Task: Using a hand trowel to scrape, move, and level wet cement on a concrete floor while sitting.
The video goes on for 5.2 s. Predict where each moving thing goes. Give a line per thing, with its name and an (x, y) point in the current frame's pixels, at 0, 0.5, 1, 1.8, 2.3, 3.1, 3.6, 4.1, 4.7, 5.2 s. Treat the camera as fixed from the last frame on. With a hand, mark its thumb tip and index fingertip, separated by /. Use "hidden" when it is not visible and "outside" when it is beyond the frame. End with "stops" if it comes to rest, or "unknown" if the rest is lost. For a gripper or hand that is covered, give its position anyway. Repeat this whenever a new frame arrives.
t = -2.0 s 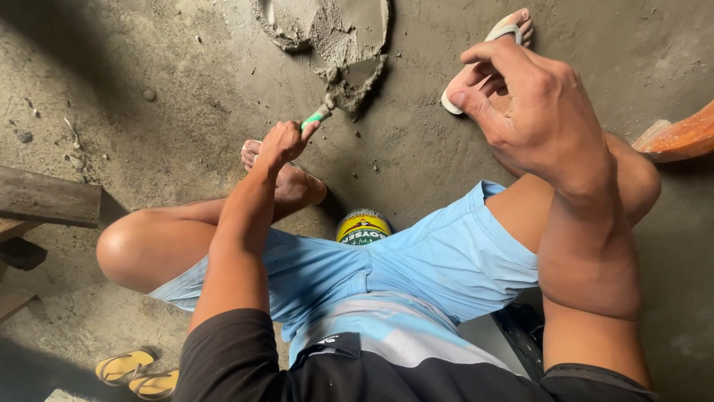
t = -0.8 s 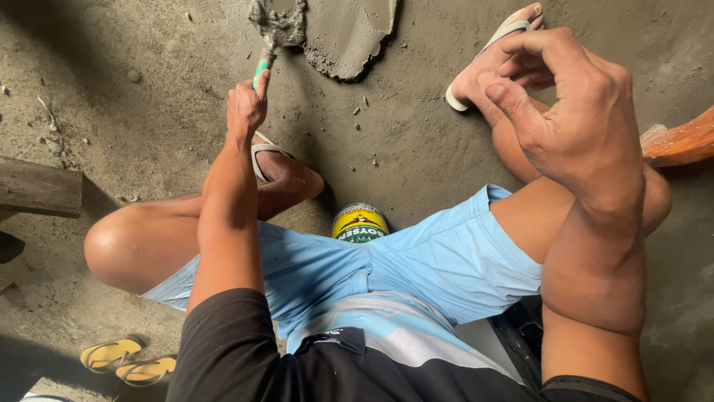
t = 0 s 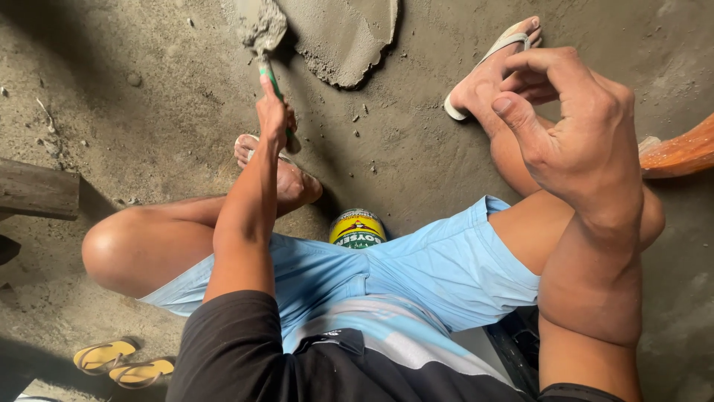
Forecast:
hand trowel with green handle: (264, 63) (308, 14) (349, 69) (343, 66) outside (277, 44) (363, 135) (370, 85) outside (405, 5)
left hand: (261, 77)/(283, 103) (309, 28)/(324, 58) (346, 87)/(342, 119) (336, 83)/(317, 109) outside/(305, 30) (281, 55)/(304, 84) (366, 147)/(390, 159) (380, 108)/(405, 111) (223, 144)/(222, 115) (196, 129)/(193, 112)
right hand: (496, 99)/(512, 66) (487, 96)/(504, 66) (491, 99)/(507, 68) (499, 100)/(516, 72) (494, 98)/(513, 71) (503, 107)/(520, 79) (498, 121)/(515, 90) (397, 125)/(408, 132) (417, 48)/(429, 58) (410, 51)/(419, 59)

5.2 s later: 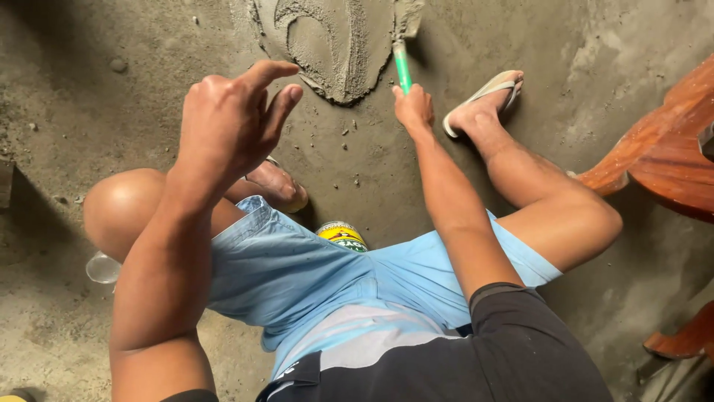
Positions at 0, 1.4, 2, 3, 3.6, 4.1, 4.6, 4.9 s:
hand trowel with green handle: (399, 51) (420, 64) (420, 60) (395, 74) (428, 85) (374, 106) (340, 109) (396, 88)
left hand: (294, 84)/(289, 69) (290, 79)/(290, 63) (292, 85)/(288, 68) (284, 88)/(284, 68) (281, 85)/(282, 67) (279, 88)/(277, 68) (274, 93)/(271, 74) (269, 91)/(265, 69)
right hand: (399, 88)/(404, 96) (423, 109)/(431, 108) (425, 109)/(433, 108) (395, 119)/(401, 114) (419, 133)/(424, 129) (359, 155)/(367, 147) (307, 144)/(316, 147) (380, 124)/(387, 121)

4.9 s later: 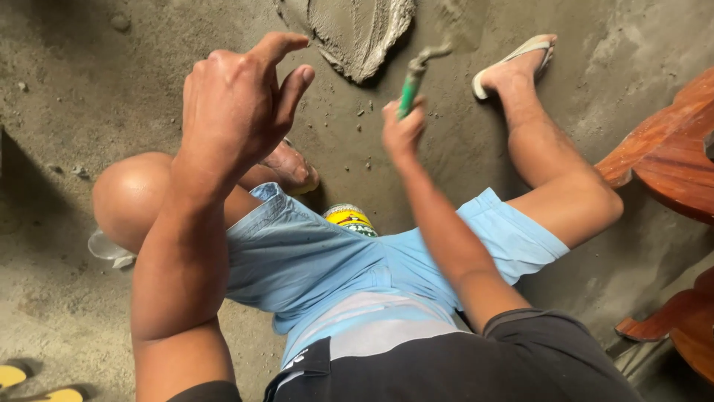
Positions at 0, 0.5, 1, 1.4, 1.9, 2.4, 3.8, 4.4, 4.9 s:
hand trowel with green handle: (416, 69) (431, 132) (427, 77) (457, 22) (377, 89) (395, 68) (355, 45) (273, 10) (345, 10)
left hand: (303, 68)/(299, 41) (315, 57)/(308, 33) (320, 51)/(309, 13) (281, 12)/outside (281, 37)/(267, 15) (284, 45)/(272, 19) (268, 51)/(260, 20) (254, 42)/(251, 12) (258, 50)/(251, 16)
right hand: (395, 106)/(403, 105) (449, 148)/(454, 146) (457, 87)/(456, 84) (455, 53)/(468, 58) (395, 104)/(399, 102) (384, 85)/(384, 101) (354, 64)/(354, 81) (267, 25)/(267, 45) (345, 18)/(326, 31)

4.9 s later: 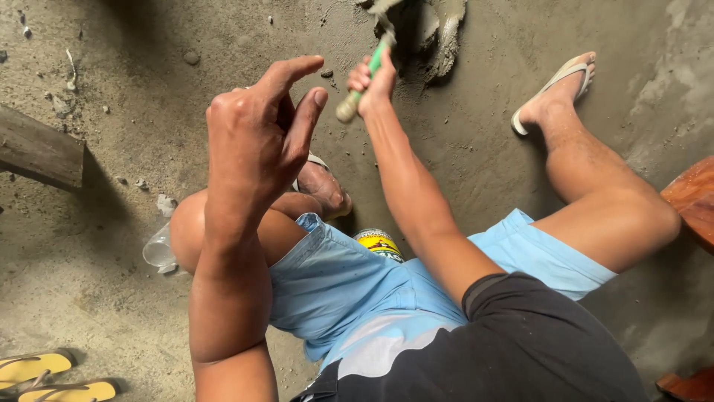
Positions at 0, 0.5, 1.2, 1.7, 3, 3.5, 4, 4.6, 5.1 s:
hand trowel with green handle: (387, 40) (366, 100) (361, 128) (349, 121) (538, 0) outside (459, 13) (425, 85) (391, 108)
left hand: (322, 93)/(320, 64) (340, 107)/(340, 84) (344, 105)/(341, 82) (332, 107)/(330, 85) (373, 79)/(377, 58) (401, 83)/(403, 62) (423, 91)/(424, 72) (320, 43)/(324, 42) (307, 62)/(309, 64)
right hand: (387, 47)/(368, 59) (371, 106)/(364, 129) (364, 139)/(378, 145) (351, 132)/(358, 142) (533, 22)/(541, 27) outside (491, 15)/(488, 12) (423, 102)/(427, 92) (388, 129)/(398, 108)

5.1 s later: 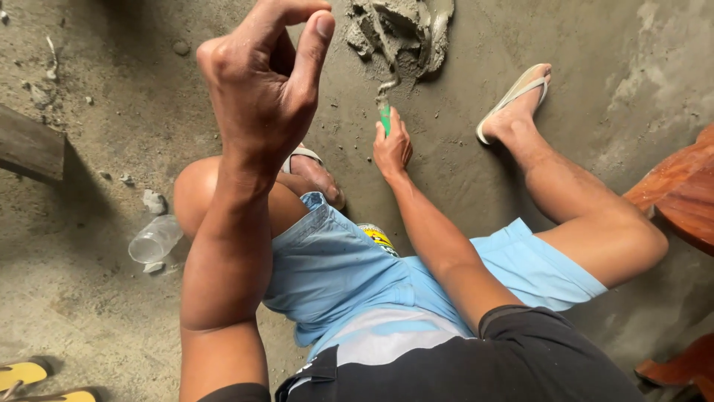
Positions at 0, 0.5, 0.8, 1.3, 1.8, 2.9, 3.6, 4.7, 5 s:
hand trowel with green handle: (384, 103) (391, 121) (373, 129) (370, 94) (408, 75) (351, 79) (341, 40) (395, 72) (386, 70)
left hand: (325, 11)/(328, 14) (340, 17)/(341, 12) (345, 20)/(347, 22) (361, 35)/(357, 28) (329, 18)/(326, 12) (322, 18)/(324, 8) (332, 27)/(329, 14) (351, 40)/(351, 31) (351, 44)/(349, 33)
right hand: (381, 124)/(391, 102) (387, 134)/(397, 119) (380, 138)/(381, 152) (367, 104)/(371, 119) (408, 90)/(402, 107) (344, 109)/(352, 97) (336, 49)/(332, 62) (392, 106)/(403, 94) (388, 111)/(397, 80)

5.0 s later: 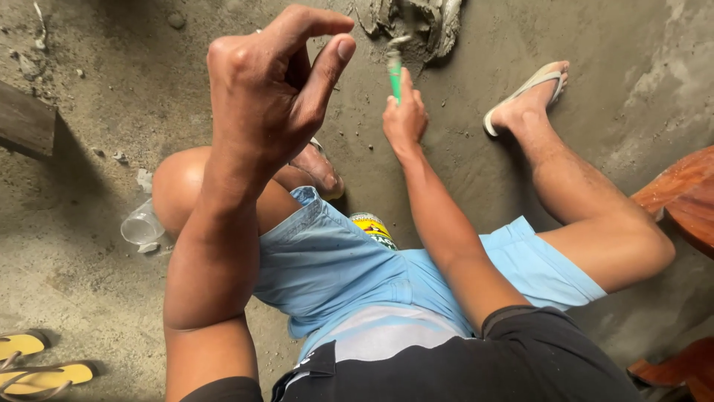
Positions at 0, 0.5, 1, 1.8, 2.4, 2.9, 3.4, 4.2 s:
hand trowel with green handle: (395, 59) (388, 101) (380, 64) (370, 55) (431, 61) (474, 104) (416, 50) (504, 38)
left hand: (349, 40)/(346, 29) (352, 44)/(348, 33) (355, 49)/(353, 33) (368, 60)/(366, 46) (368, 39)/(370, 38) (372, 47)/(373, 41) (368, 41)/(368, 34) (375, 43)/(378, 25)
right hand: (395, 102)/(406, 70) (388, 122)/(393, 117) (381, 79)/(384, 97) (381, 71)/(376, 91) (406, 97)/(408, 102) (455, 121)/(455, 133) (405, 95)/(413, 85) (490, 73)/(498, 83)

